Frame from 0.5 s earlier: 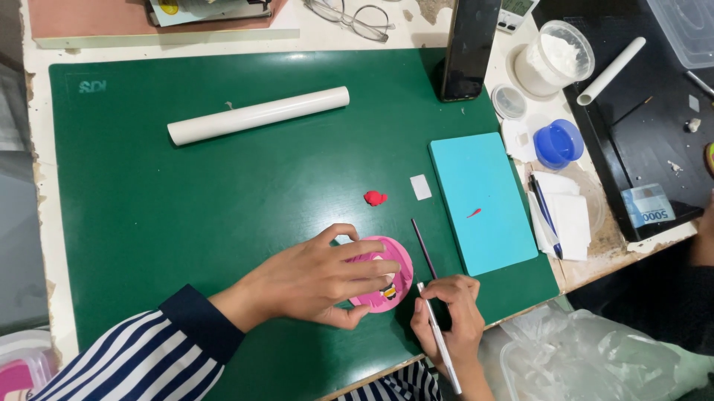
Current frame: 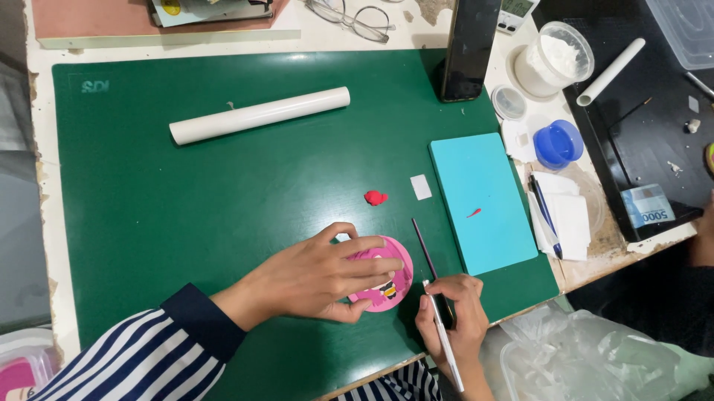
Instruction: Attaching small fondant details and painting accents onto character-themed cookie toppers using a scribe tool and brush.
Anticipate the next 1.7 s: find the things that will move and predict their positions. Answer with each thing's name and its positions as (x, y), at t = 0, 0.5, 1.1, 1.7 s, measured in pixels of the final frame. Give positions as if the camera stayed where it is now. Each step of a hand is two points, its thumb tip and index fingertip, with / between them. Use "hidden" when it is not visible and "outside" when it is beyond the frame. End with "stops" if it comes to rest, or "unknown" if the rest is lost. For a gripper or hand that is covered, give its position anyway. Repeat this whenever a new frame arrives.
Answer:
silver craft knife (scribe tool): (443, 334) (442, 246) (444, 245) hidden
left hand: (372, 293)/(385, 274) (366, 274)/(386, 253) (358, 253)/(387, 246) (355, 247)/(373, 235)
right hand: (425, 295)/(428, 292) (444, 266)/(467, 283) (458, 219)/(451, 205) (390, 207)/(370, 205)

